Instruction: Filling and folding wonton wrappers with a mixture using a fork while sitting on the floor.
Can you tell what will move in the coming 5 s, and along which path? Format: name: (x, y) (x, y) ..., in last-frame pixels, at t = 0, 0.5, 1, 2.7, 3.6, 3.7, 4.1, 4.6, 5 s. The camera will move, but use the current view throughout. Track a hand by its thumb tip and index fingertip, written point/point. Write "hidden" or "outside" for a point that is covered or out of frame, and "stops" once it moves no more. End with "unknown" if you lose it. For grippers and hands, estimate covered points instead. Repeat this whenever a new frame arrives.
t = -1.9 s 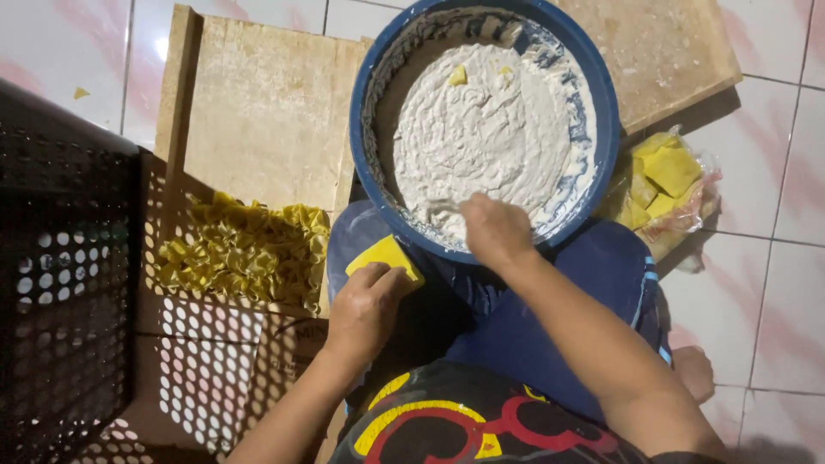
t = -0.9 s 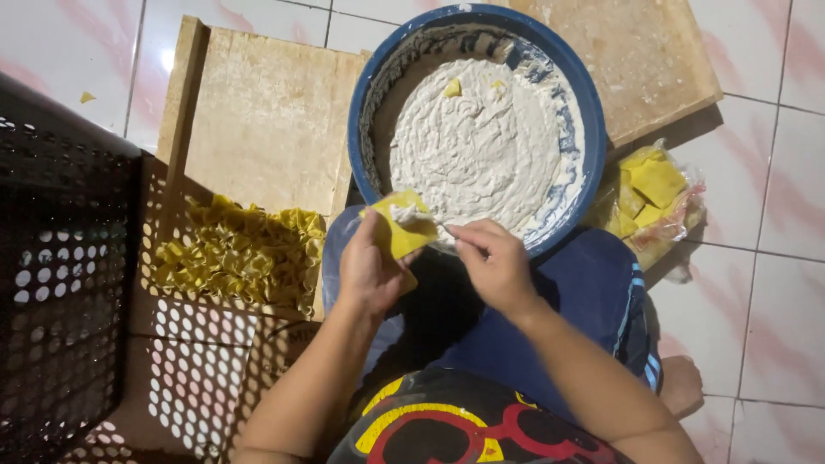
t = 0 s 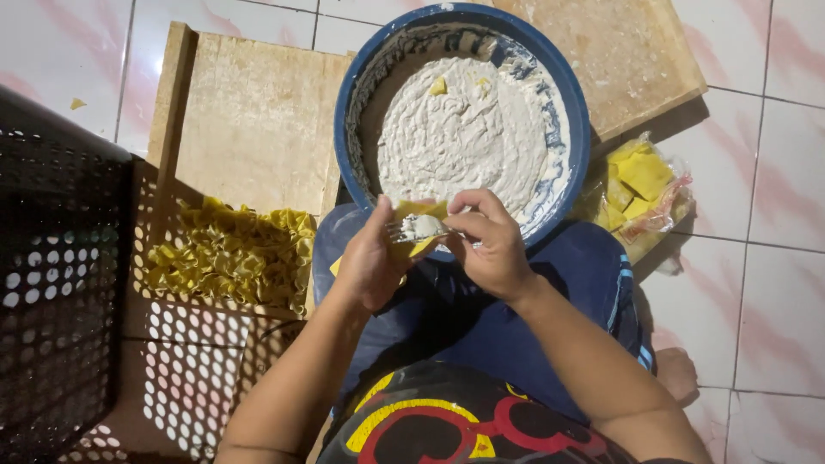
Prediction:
metal fork: (438, 229) (459, 215) (444, 231) (450, 186) (428, 209) (432, 211) (431, 220) (415, 209) (448, 205)
yellow wonton wrapper: (420, 226) (428, 225) (432, 241) hidden hidden hidden hidden hidden hidden
yellow wonton wrapper: (339, 267) (339, 267) (339, 267) (339, 267) (369, 249) (367, 250) (351, 231) (391, 208) (377, 193)
left hand: (383, 190)/(421, 201) (414, 216)/(432, 216) (437, 238)/(433, 216) (155, 231)/(153, 234) (398, 275)/(391, 278) (396, 274)/(392, 280) (339, 232)/(344, 234) (350, 195)/(368, 198) (334, 179)/(360, 178)
right hand: (436, 231)/(439, 224) (448, 220)/(452, 216) (445, 232)/(439, 228) (445, 206)/(443, 218) (450, 215)/(441, 218) (457, 216)/(447, 220) (440, 228)/(434, 225) (430, 223)/(420, 210) (455, 223)/(450, 211)

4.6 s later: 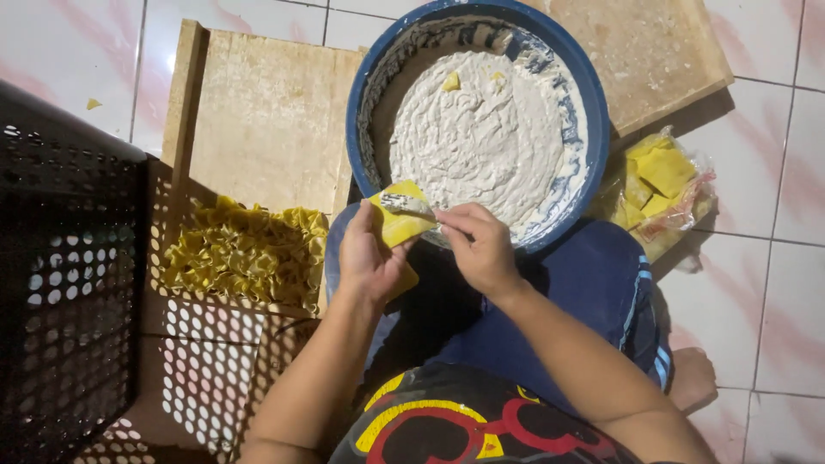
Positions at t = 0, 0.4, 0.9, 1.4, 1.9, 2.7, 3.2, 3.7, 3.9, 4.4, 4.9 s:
metal fork: (428, 213) (462, 209) (444, 218) (451, 227) (483, 195) (425, 221) (451, 198) (448, 193) (451, 191) (450, 206) (450, 222)
yellow wonton wrapper: (404, 213) (389, 197) (430, 235) (445, 232) (455, 224) (408, 231) (161, 214) hidden hidden hidden hidden
yellow wonton wrapper: (400, 277) (400, 277) (400, 277) (400, 277) (400, 277) (400, 277) (400, 277) (400, 277) (400, 277) (400, 277) (378, 263)
left hand: (362, 198)/(380, 200) (346, 182)/(372, 180) (418, 192)/(438, 200) (454, 235)/(444, 210) (444, 220)/(442, 210) (415, 243)/(412, 221) (180, 213)/(169, 210) (177, 216)/(166, 214) (174, 214)/(161, 215) (392, 286)/(385, 276) (393, 271)/(390, 273)
right hand: (443, 227)/(433, 214) (469, 228)/(464, 215) (455, 217)/(444, 201) (454, 223)/(450, 223) (474, 221)/(467, 219) (438, 229)/(428, 219) (450, 219)/(453, 217) (449, 213)/(452, 213) (454, 210)/(455, 207) (468, 219)/(460, 214) (469, 229)/(463, 231)

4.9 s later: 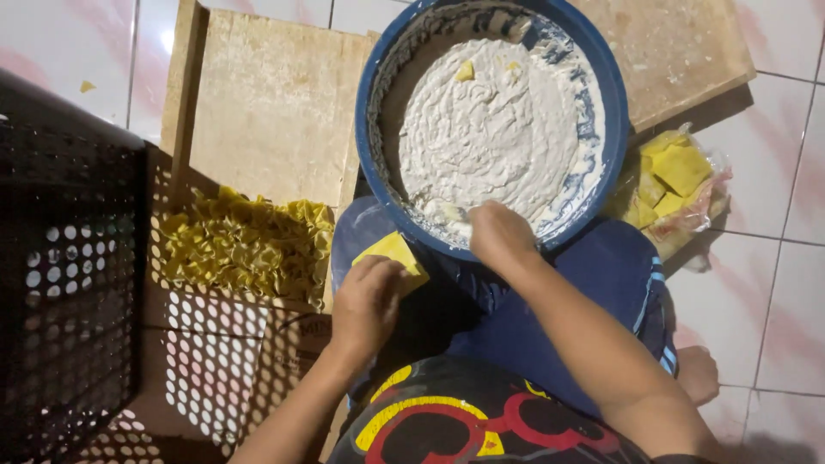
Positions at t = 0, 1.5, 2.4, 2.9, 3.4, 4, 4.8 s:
metal fork: (462, 218) (463, 228) (475, 221) (453, 233) (463, 224) (497, 198) (448, 220)
yellow wonton wrapper: (391, 262) (361, 200) (385, 203) (433, 244) (444, 235) (457, 233) (440, 238)
left hand: (407, 271)/(403, 274) (315, 195)/(340, 190) (344, 189)/(371, 189) (431, 213)/(449, 221) (435, 228)/(443, 227) (448, 235)/(448, 218) (438, 252)/(437, 219)
right hand: (481, 226)/(475, 228) (478, 228)/(470, 235) (482, 233)/(475, 222) (446, 240)/(449, 223) (457, 228)/(462, 232) (475, 227)/(474, 221) (454, 239)/(451, 232)

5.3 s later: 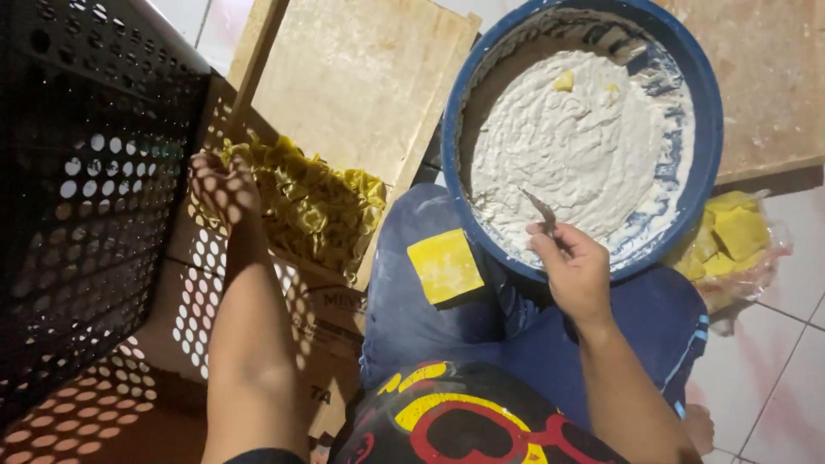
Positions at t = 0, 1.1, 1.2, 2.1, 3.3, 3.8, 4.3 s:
metal fork: (545, 213) (542, 232) (552, 243) (553, 253) (534, 252) (524, 252) (554, 238)
yellow wonton wrapper: (445, 266) (445, 266) (445, 266) (465, 269) (492, 228) (505, 231) (510, 233)
left hand: (230, 151)/(222, 151) (389, 224)/(390, 223) (443, 274)/(442, 260) (459, 271)/(457, 271) (454, 201)/(475, 204) (470, 191)/(495, 193) (475, 192)/(494, 198)
right hand: (532, 238)/(530, 232) (560, 250)/(555, 240) (565, 252)/(560, 246) (569, 261)/(558, 267) (547, 269)/(546, 254) (543, 267)/(537, 264) (538, 271)/(562, 252)

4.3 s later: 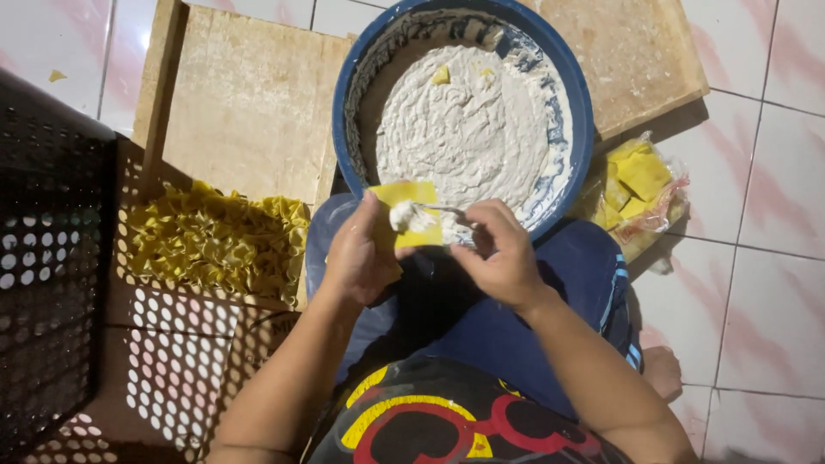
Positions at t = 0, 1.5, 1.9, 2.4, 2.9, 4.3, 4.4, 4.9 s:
metal fork: (451, 210) (451, 219) (476, 204) (452, 222) (465, 207) (473, 214) (462, 210) (462, 217)
yellow wonton wrapper: (407, 214) (436, 241) (442, 240) (444, 233) (346, 214) (303, 200) stops
yellow wonton wrapper: (349, 253) (349, 253) (349, 253) (349, 253) (349, 253) (349, 253) (349, 253) (369, 256)
left hand: (368, 183)/(394, 186) (426, 247)/(424, 227) (433, 244)/(432, 227) (431, 250)/(439, 221) (348, 219)/(342, 208) (360, 249)/(356, 241) (395, 275)/(384, 266) (396, 271)/(381, 269)
right hand: (445, 244)/(462, 221) (448, 232)/(448, 227) (460, 228)/(457, 229) (448, 231)/(449, 224) (460, 234)/(462, 228) (489, 223)/(479, 219) (481, 221)/(473, 218) (482, 226)/(479, 232)

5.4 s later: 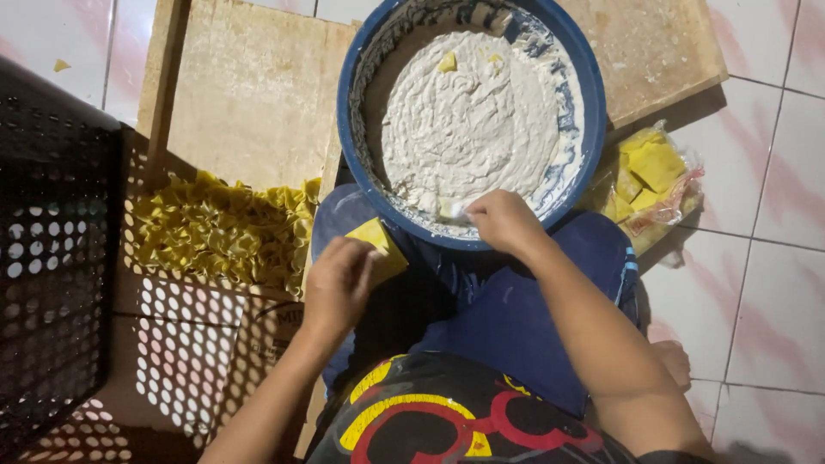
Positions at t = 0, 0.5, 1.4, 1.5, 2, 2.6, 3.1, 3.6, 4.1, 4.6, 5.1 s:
metal fork: (462, 213) (457, 211) (470, 203) (456, 205) (447, 224) (440, 224) (481, 187) (452, 216) (479, 182) (484, 186) (469, 191)
yellow wonton wrapper: (374, 247) (349, 210) (393, 192) (415, 205) (430, 240) (441, 234) (452, 221) (444, 228) (291, 177) (301, 177) (297, 183)
left hand: (375, 255)/(376, 259) (314, 210)/(326, 208) (354, 165)/(383, 165) (374, 170)/(406, 170) (410, 187)/(442, 199) (446, 236)/(438, 208) (444, 220)/(440, 204) (442, 242)/(453, 216) (303, 181)/(294, 175) (304, 182)/(296, 175) (363, 260)/(363, 249)
right hand: (476, 219)/(468, 223) (469, 221)/(462, 215) (479, 222)/(474, 212) (464, 227)/(463, 209) (443, 219)/(443, 214) (446, 224)/(438, 224) (466, 211)/(461, 210) (454, 217)/(446, 213) (474, 210)/(476, 200) (480, 205)/(480, 207) (486, 204)/(480, 203)

